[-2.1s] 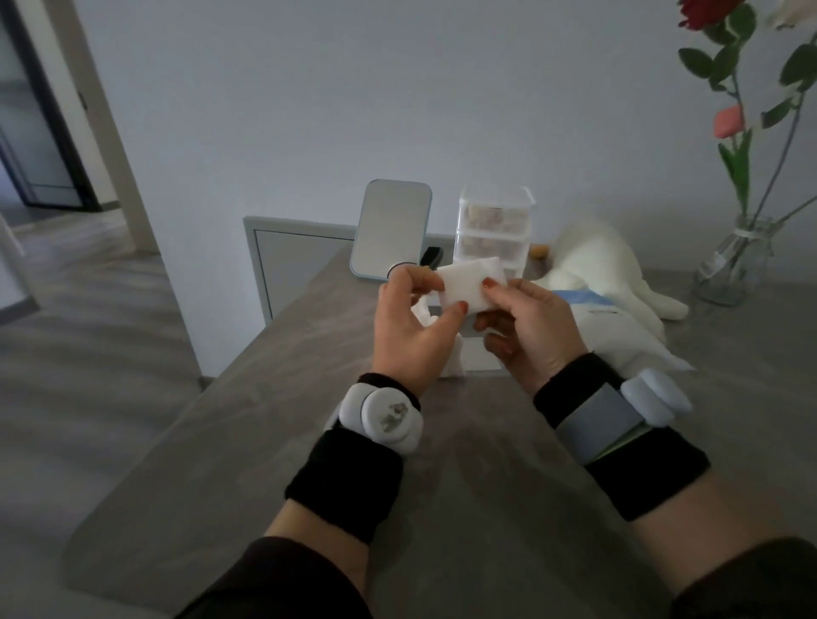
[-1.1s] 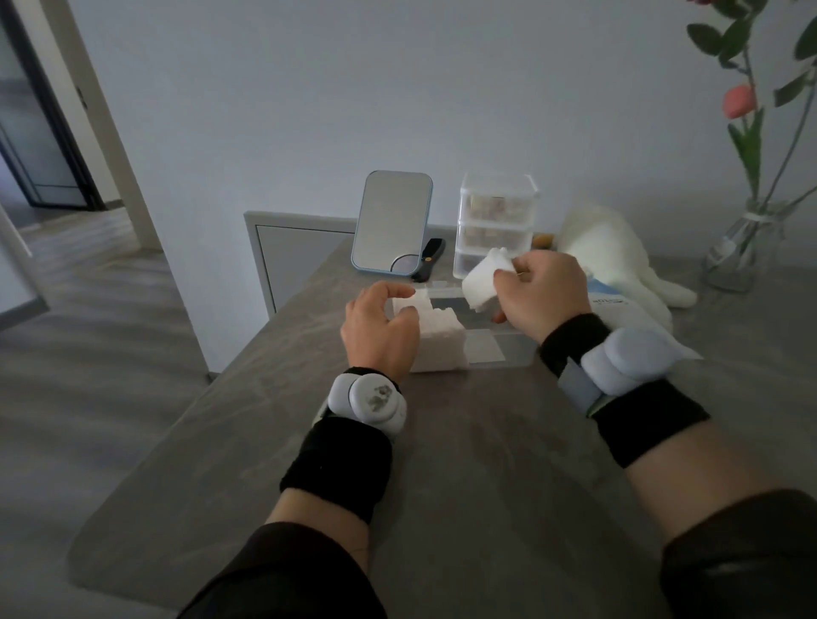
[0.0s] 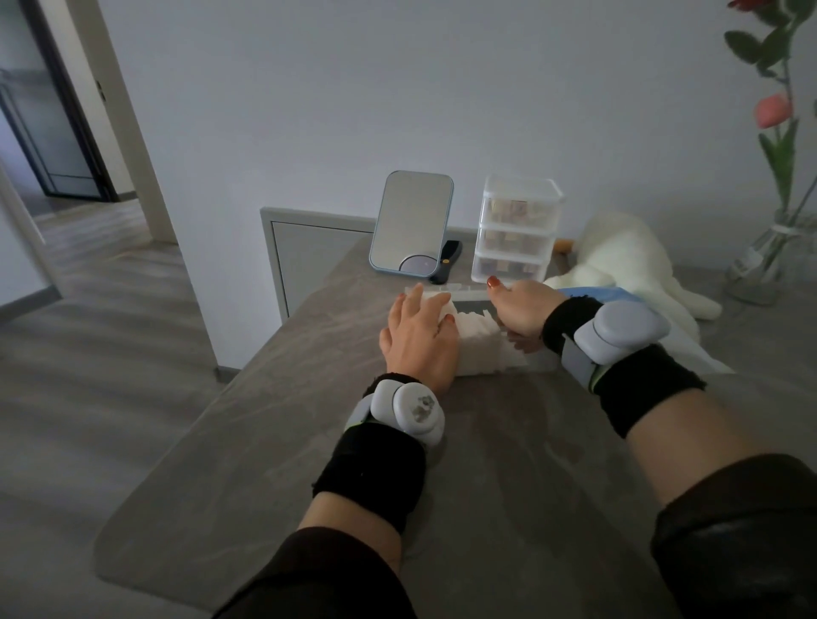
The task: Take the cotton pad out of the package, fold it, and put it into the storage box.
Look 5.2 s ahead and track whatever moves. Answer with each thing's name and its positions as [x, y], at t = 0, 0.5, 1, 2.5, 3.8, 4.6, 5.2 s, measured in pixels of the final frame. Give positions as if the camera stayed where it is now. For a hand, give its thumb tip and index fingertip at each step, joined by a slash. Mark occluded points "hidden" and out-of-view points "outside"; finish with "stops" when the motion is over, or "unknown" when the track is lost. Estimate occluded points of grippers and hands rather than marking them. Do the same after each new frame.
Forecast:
white and blue plastic cotton pad package: [638, 314] [638, 314] [638, 314] [638, 314] [683, 338] [677, 338] [663, 337]
left hand: [447, 313]/[450, 288] [448, 313]/[457, 295] [449, 311]/[457, 294] [478, 329]/[509, 306] [605, 323]/[598, 339] [611, 325]/[607, 330] [613, 326]/[611, 326]
right hand: [490, 275]/[496, 321] [475, 256]/[472, 319] [477, 246]/[475, 318] [695, 258]/[672, 282] [689, 360]/[653, 316] [673, 327]/[683, 282] [685, 347]/[677, 347]

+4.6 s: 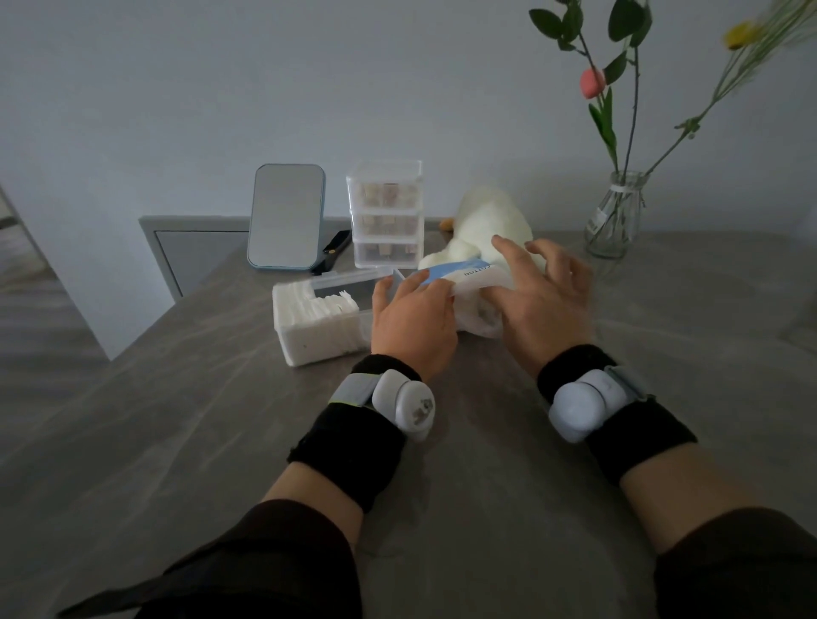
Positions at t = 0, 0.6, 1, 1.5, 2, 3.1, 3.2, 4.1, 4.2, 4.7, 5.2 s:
white cotton pad: hidden hidden [495, 293] [484, 263] [477, 277] [463, 306] [460, 306] [445, 293] [446, 282] [412, 240] [368, 290]
white and blue plastic cotton pad package: [475, 294] [472, 295] [474, 307] [438, 307] stops
left hand: [444, 291]/[449, 297] [445, 292]/[452, 292] [448, 297]/[455, 290] [432, 234]/[461, 256] [466, 281]/[449, 252] [440, 247]/[438, 291] [430, 244]/[446, 289] [413, 226]/[414, 285] [377, 219]/[383, 278] [305, 265]/[319, 274] [317, 300]/[343, 260]
right hand: [495, 285]/[499, 243] [510, 301]/[502, 303] [506, 283]/[505, 278] [500, 251]/[514, 236] [483, 245]/[469, 270] [482, 246]/[469, 289] [486, 248]/[467, 285] [445, 282]/[452, 303] [458, 275]/[457, 294] [427, 234]/[430, 235] [378, 279]/[384, 276]

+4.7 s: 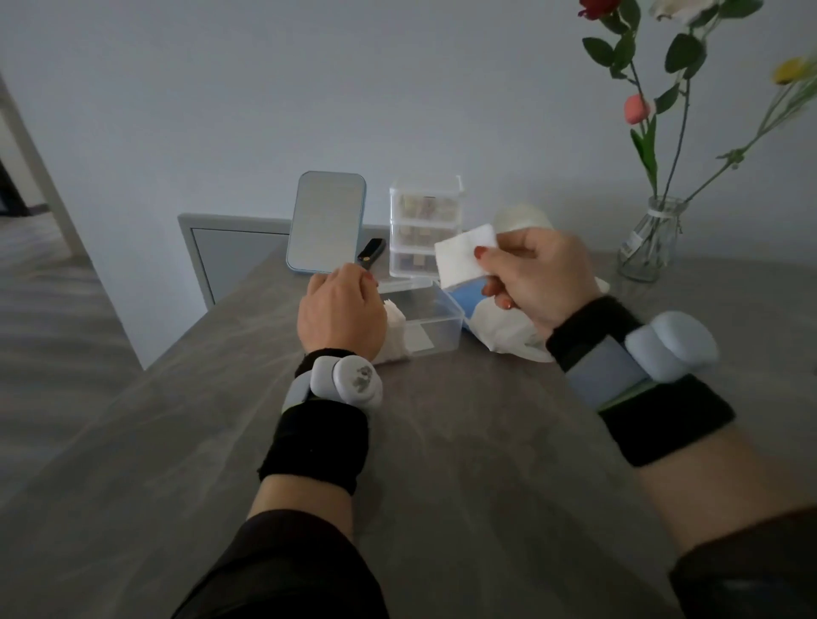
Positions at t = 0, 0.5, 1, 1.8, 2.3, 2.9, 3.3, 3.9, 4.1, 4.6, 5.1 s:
white cotton pad: [466, 255] [413, 300] [408, 310] [410, 317] hidden hidden hidden hidden hidden hidden hidden
white and blue plastic cotton pad package: [507, 322] [507, 322] [507, 322] [507, 322] [507, 322] [507, 322] [541, 308] [566, 313] [569, 313] [567, 319] [570, 313]
left hand: [357, 273]/[367, 282] [365, 307]/[390, 269] [369, 321]/[395, 293] [369, 320]/[399, 294] [374, 304]/[407, 271] [508, 332]/[504, 307] [507, 328]/[496, 313] [504, 294]/[496, 304] [507, 298]/[501, 308] [513, 304]/[509, 314] [510, 304]/[508, 314]
right hand: [481, 250]/[483, 251] [423, 290]/[430, 288] [417, 297]/[422, 301] [388, 327]/[407, 320] [455, 259]/[444, 260] [580, 304]/[573, 336] [555, 326]/[536, 315] [543, 316]/[548, 271] [542, 317]/[544, 273] [534, 316]/[538, 296] [535, 312]/[542, 302]

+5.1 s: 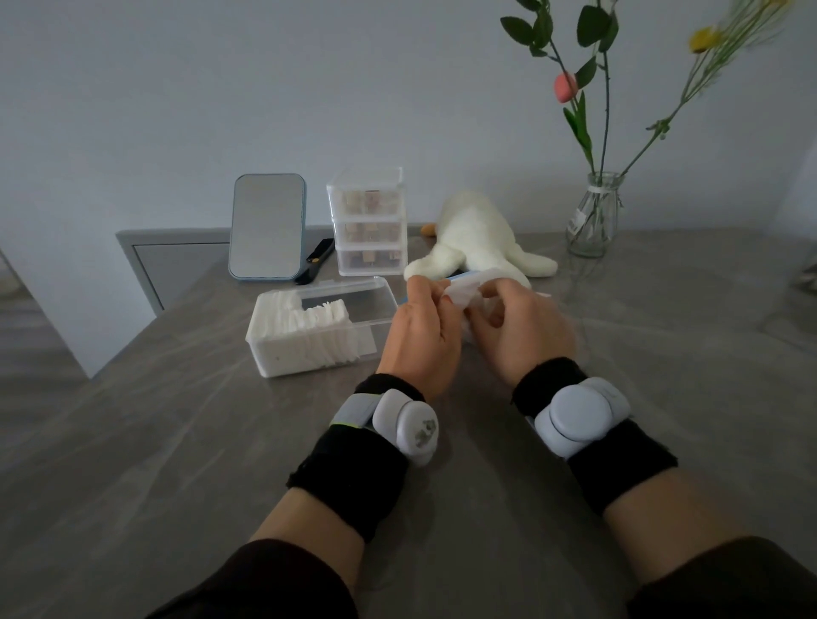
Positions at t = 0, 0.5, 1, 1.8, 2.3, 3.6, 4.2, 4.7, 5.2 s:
white cotton pad: hidden hidden hidden hidden [463, 295] [465, 294] [495, 290] [469, 276] [404, 258]
white and blue plastic cotton pad package: [470, 295] [469, 295] [468, 298] [471, 297] [460, 310] [458, 316] [464, 318] [426, 321] [426, 321]
left hand: [443, 292]/[441, 303] [444, 291]/[441, 302] [446, 294]/[443, 305] [445, 294]/[442, 306] [431, 285]/[427, 296] [441, 292]/[437, 295] [437, 293]/[437, 294] [456, 311]/[451, 268] [414, 265]/[400, 260]
right hand: [471, 298]/[479, 287] [469, 298]/[478, 283] [469, 302]/[475, 291] [465, 308]/[472, 306] [475, 305]/[479, 303] [470, 311]/[478, 283] [497, 283]/[502, 274] [471, 274]/[482, 258] [394, 250]/[419, 239]

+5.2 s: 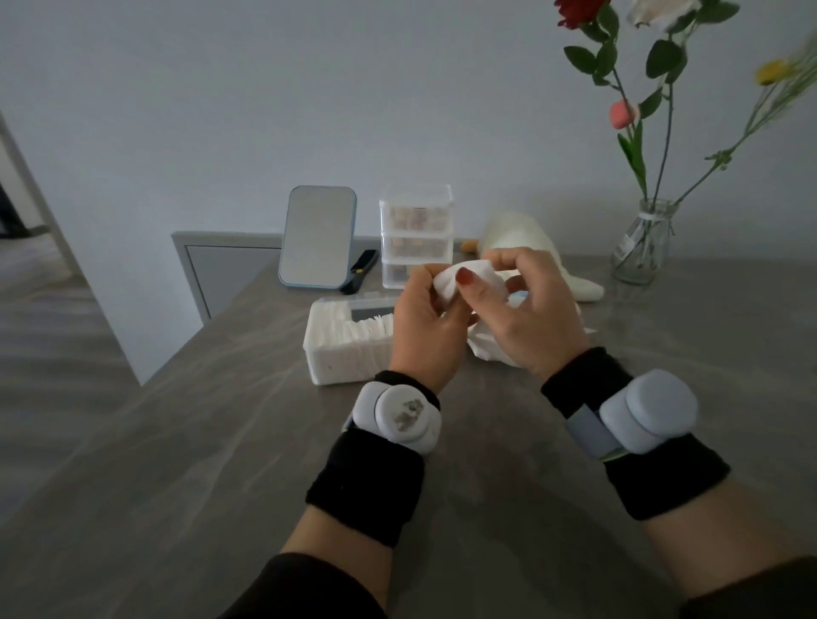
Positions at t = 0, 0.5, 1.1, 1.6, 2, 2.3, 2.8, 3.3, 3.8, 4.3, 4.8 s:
white cotton pad: [467, 281] [478, 300] [481, 295] [484, 297] [490, 304] [494, 300] [493, 297] [500, 305] [489, 332] [494, 316] [496, 314]
left hand: [475, 288]/[460, 281] [437, 268]/[469, 291] [494, 308]/[485, 290] [491, 313]/[493, 286] [468, 309]/[494, 285] [473, 322]/[497, 292] [489, 294]/[496, 284] [470, 278]/[476, 293] [466, 316]/[481, 310] [446, 324]/[455, 291] [491, 308]/[476, 291]
right hand: [462, 274]/[482, 263] [486, 288]/[486, 291] [514, 285]/[502, 269] [496, 290]/[496, 286] [505, 288]/[497, 293] [508, 282]/[504, 285] [511, 278]/[514, 271] [509, 277]/[507, 280] [500, 298]/[491, 299] [523, 277]/[508, 283] [521, 279]/[511, 275]

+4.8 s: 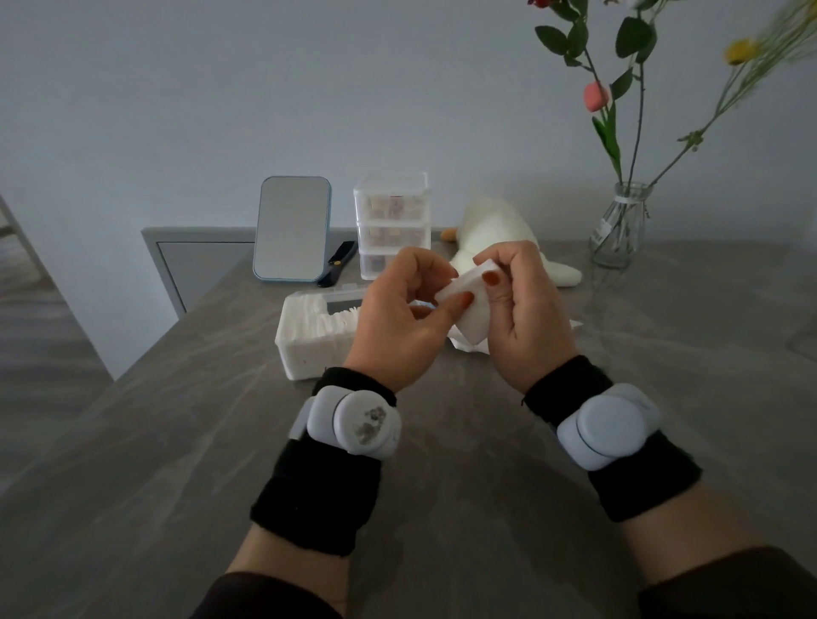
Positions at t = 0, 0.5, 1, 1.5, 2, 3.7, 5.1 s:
white cotton pad: [468, 300] [467, 302] [448, 310] [449, 311] [450, 323] [374, 323] [383, 334]
left hand: [464, 295]/[448, 278] [433, 263]/[447, 266] [416, 246]/[445, 297] [388, 253]/[457, 295] [430, 257]/[463, 298] [315, 328]/[335, 288] [326, 313]/[350, 293]
right hand: [492, 263]/[483, 260] [474, 259]/[479, 283] [469, 257]/[448, 281] [462, 250]/[441, 299] [456, 257]/[454, 310] [376, 309]/[378, 304] [348, 262]/[374, 317]

